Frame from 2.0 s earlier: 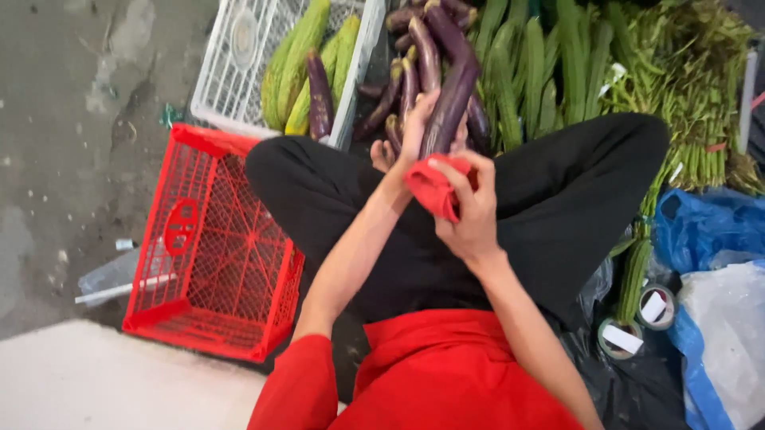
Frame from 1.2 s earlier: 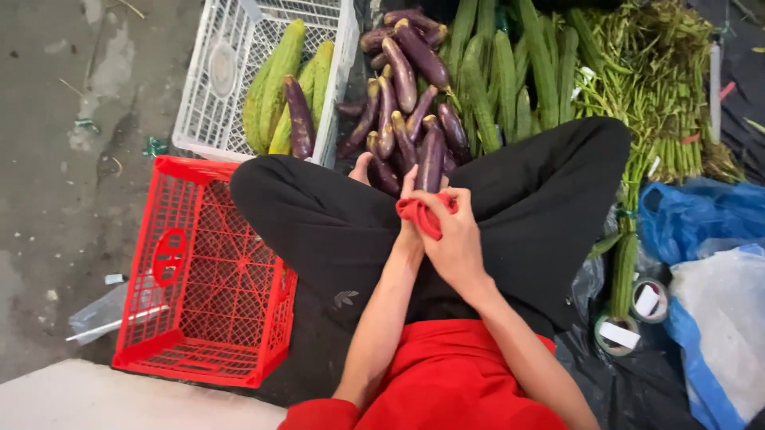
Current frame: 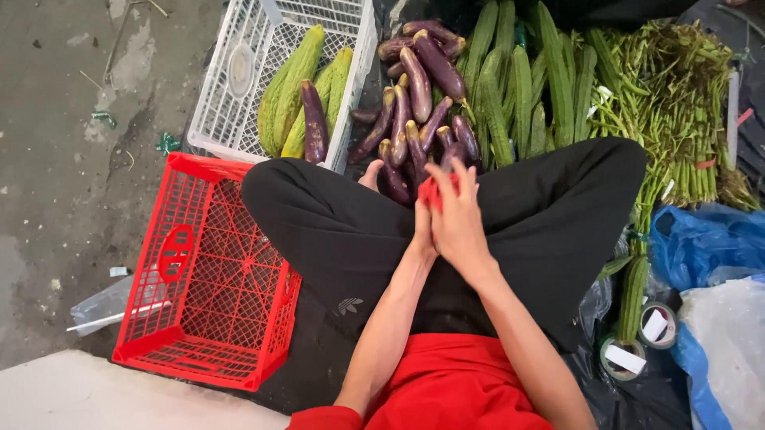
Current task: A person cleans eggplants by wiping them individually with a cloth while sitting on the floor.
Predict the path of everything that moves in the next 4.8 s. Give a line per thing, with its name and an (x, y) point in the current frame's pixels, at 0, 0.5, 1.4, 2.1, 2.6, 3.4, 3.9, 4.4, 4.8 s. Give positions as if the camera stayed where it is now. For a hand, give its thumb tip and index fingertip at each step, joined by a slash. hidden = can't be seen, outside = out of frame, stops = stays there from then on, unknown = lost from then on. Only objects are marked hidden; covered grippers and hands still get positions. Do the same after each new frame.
long purple eggplant: (449, 167) (440, 198) (434, 192) (437, 226) (443, 225) (440, 161) (439, 207) (438, 180) (440, 209)
red cloth: (438, 191) (437, 236) (435, 226) (444, 173) (451, 176) (442, 191) (440, 149) (436, 219) (443, 139)
left hand: (436, 181)/(447, 179) (425, 184)/(437, 200) (416, 183)/(433, 194) (424, 179)/(440, 177) (441, 182)/(453, 175) (422, 175)/(443, 178) (413, 179)/(443, 191) (458, 202)/(431, 174) (431, 179)/(449, 181)
right hand: (430, 202)/(424, 168) (426, 257)/(432, 228) (427, 245)/(438, 218) (436, 186)/(452, 162) (445, 187)/(456, 166) (433, 204)/(438, 178) (448, 170)/(440, 145) (433, 224)/(426, 197) (439, 148)/(435, 121)

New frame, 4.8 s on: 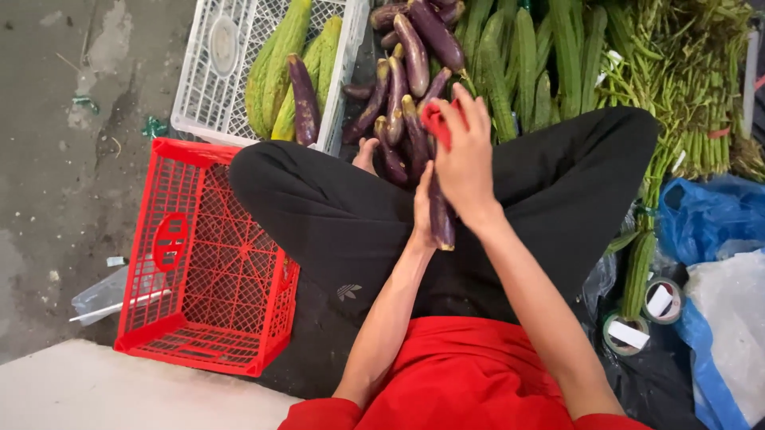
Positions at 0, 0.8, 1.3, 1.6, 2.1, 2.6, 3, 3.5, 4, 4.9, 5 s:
long purple eggplant: (439, 195) (440, 219) (443, 204) (453, 206) (440, 174) (443, 204) (433, 176) (435, 207) (427, 180) (417, 178) (420, 164)
red cloth: (440, 122) (440, 158) (466, 152) (473, 149) (430, 225) (450, 141) (429, 223) (436, 163) (423, 229) (414, 228) (415, 205)
left hand: (429, 164)/(448, 165) (434, 177)/(448, 169) (428, 169)/(453, 155) (453, 180)/(458, 154) (428, 173)/(442, 171) (434, 170)/(443, 151) (410, 178)/(426, 166) (420, 170)/(432, 156) (403, 180)/(441, 185) (395, 172)/(426, 176) (396, 174)/(426, 176)
right hand: (436, 131)/(432, 102) (437, 163)/(426, 141) (463, 170)/(458, 141) (469, 164)/(466, 135) (422, 247)/(404, 214) (447, 151)/(443, 124) (432, 251)/(410, 223) (440, 190)/(424, 149) (434, 256)/(410, 217) (425, 248)/(406, 215) (421, 225)/(408, 193)

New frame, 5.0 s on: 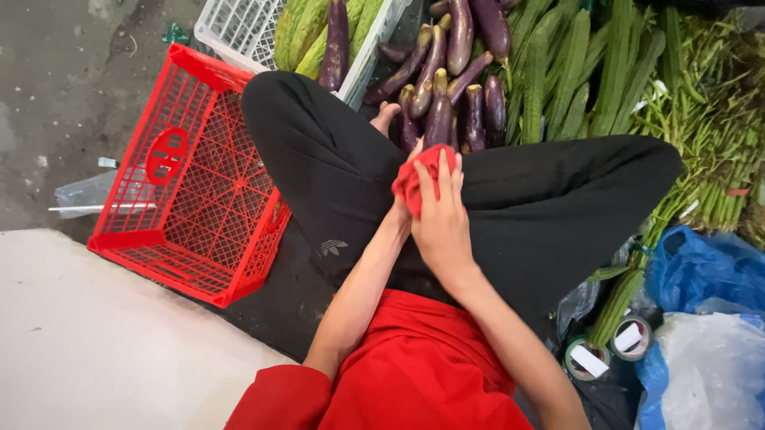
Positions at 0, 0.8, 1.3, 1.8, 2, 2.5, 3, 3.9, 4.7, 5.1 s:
long purple eggplant: (436, 139) (430, 152) (436, 125) (440, 123) (433, 177) (430, 156) (437, 190) (434, 183) (429, 196) (428, 148)
red cloth: (422, 177) (421, 195) (430, 152) (425, 157) (447, 119) (425, 201) (449, 131) (455, 127) (438, 140) (419, 188)
left hand: (409, 142)/(439, 152) (415, 145)/(441, 150) (419, 150)/(430, 138) (424, 149)/(436, 138) (431, 147)/(438, 127) (392, 148)/(423, 131) (407, 151)/(434, 124) (432, 140)/(448, 157) (421, 164)/(436, 162) (416, 150)/(446, 131)
right hand: (422, 199)/(418, 163) (421, 222)/(416, 182) (426, 181)/(423, 146) (423, 172)/(421, 137) (441, 135)/(439, 104) (424, 229)/(416, 188) (442, 153)/(439, 124) (456, 148)/(456, 117) (436, 160)/(436, 118) (419, 208)/(415, 171)

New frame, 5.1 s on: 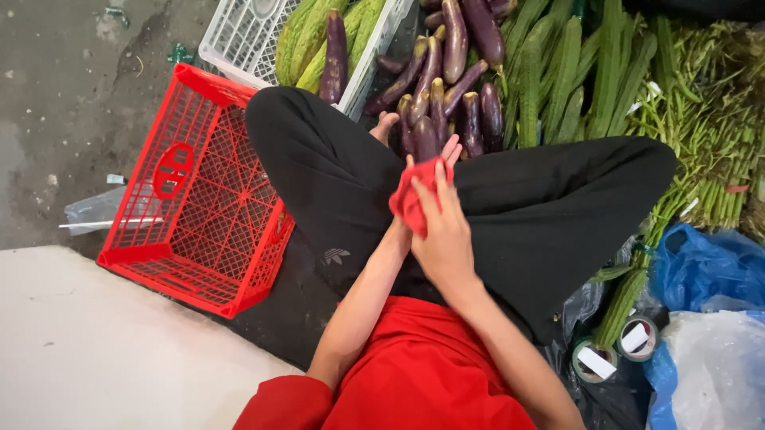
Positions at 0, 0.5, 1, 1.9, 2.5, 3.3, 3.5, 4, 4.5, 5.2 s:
long purple eggplant: (426, 155) (439, 132) (427, 169) (428, 136) (431, 147) (429, 166) (427, 161) (427, 199) (429, 163) (424, 161)
red cloth: (417, 195) (429, 168) (424, 214) (422, 168) (424, 176) (418, 210) (419, 196) (431, 149) (417, 203) (421, 202)
left hand: (413, 158)/(442, 138) (412, 155)/(451, 140) (417, 156)/(454, 144) (427, 159)/(447, 155) (418, 157)/(440, 147) (410, 149)/(452, 133) (411, 157)/(447, 138) (419, 162)/(437, 162) (416, 153)/(454, 138) (394, 157)/(432, 129)
right hand: (418, 214)/(413, 178) (434, 184)/(420, 149) (424, 236)/(414, 197) (420, 189)/(417, 158) (429, 185)/(425, 159) (419, 234)/(409, 198) (421, 211)/(415, 174) (433, 169)/(431, 134) (421, 223)/(410, 186) (412, 226)/(421, 185)

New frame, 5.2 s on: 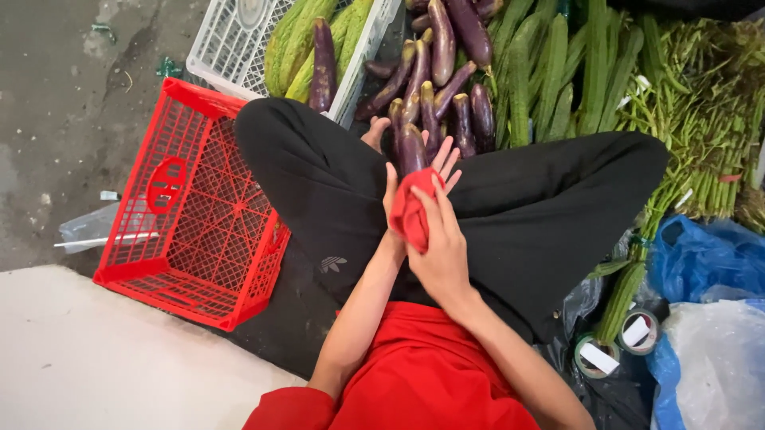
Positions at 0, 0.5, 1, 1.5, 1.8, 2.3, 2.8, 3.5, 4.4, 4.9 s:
long purple eggplant: (415, 165) (418, 147) (407, 144) (428, 158) (438, 215) (442, 194) (472, 197) (495, 208) (490, 202) (489, 194)
red cloth: (414, 207) (415, 186) (410, 183) (426, 194) (422, 164) (447, 151) (499, 161) (534, 178) (536, 176) (536, 170)
left hand: (385, 162)/(422, 133) (403, 162)/(431, 138) (391, 166)/(419, 138) (402, 161)/(445, 144) (413, 169)/(449, 158) (461, 221)/(458, 187) (464, 239)/(484, 187) (466, 247)/(498, 195) (472, 244)/(492, 188) (475, 235)/(491, 211)
right hand: (406, 230)/(413, 189) (415, 199)/(409, 161) (408, 200)/(405, 160) (421, 197)/(415, 167) (423, 176)/(414, 145) (437, 163)/(455, 110) (478, 152)/(486, 149) (542, 157)/(518, 158) (541, 164)/(528, 161) (535, 154)/(535, 128)

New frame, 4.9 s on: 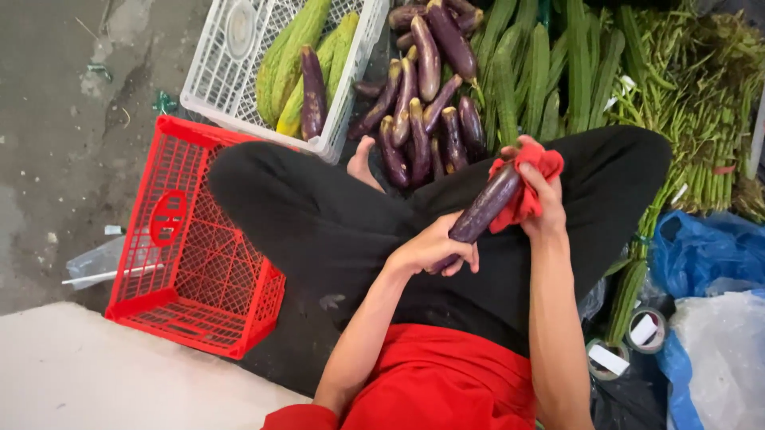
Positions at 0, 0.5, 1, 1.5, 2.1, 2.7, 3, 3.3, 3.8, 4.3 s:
long purple eggplant: (480, 213) (484, 213) (473, 216) (471, 208) (464, 203) (475, 160) (465, 157) (470, 154) (473, 154) (468, 150)
red cloth: (527, 183) (553, 168) (519, 165) (505, 154) (501, 146) (520, 132) (511, 134) (518, 133) (513, 129) (510, 122)
left hand: (469, 256)/(484, 229) (471, 256)/(489, 221) (470, 252)/(479, 223) (477, 239)/(476, 218) (476, 225)/(471, 204) (472, 191)/(462, 163) (451, 184)/(445, 153) (457, 176)/(449, 143) (457, 175)/(446, 144) (455, 170)/(456, 136)
right hand: (524, 168)/(523, 140) (555, 160)/(572, 121) (506, 184)/(496, 144) (483, 156)/(496, 157) (486, 160)/(493, 135) (516, 145)/(502, 137) (493, 149)/(502, 141) (499, 135)/(509, 139) (495, 133)/(503, 131) (484, 140)/(509, 119)

